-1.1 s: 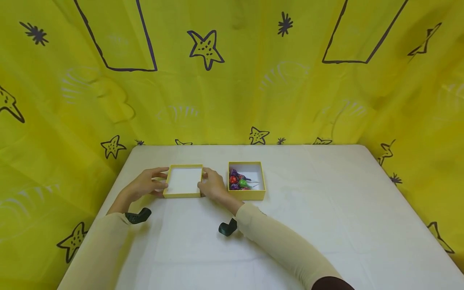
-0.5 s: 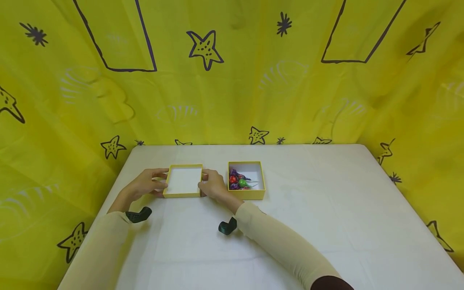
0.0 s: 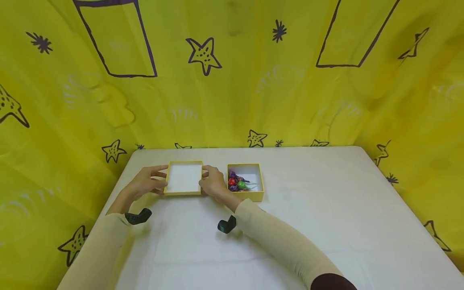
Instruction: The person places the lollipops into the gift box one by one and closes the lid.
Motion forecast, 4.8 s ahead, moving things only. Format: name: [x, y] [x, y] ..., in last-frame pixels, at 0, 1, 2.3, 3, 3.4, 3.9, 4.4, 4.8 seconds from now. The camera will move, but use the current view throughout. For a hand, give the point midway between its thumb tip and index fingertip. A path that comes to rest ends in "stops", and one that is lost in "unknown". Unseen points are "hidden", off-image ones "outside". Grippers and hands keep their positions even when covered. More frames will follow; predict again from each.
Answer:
yellow gift box lid: [183, 177] [198, 152] [198, 149] [211, 153] [226, 159] [242, 167] [245, 173] [245, 175]
left hand: [171, 175] [183, 151] [183, 150] [196, 157] [212, 166] [229, 176] [232, 183] [233, 184]
right hand: [204, 175] [216, 146] [217, 144] [230, 152] [247, 160] [264, 170] [266, 179] [266, 181]

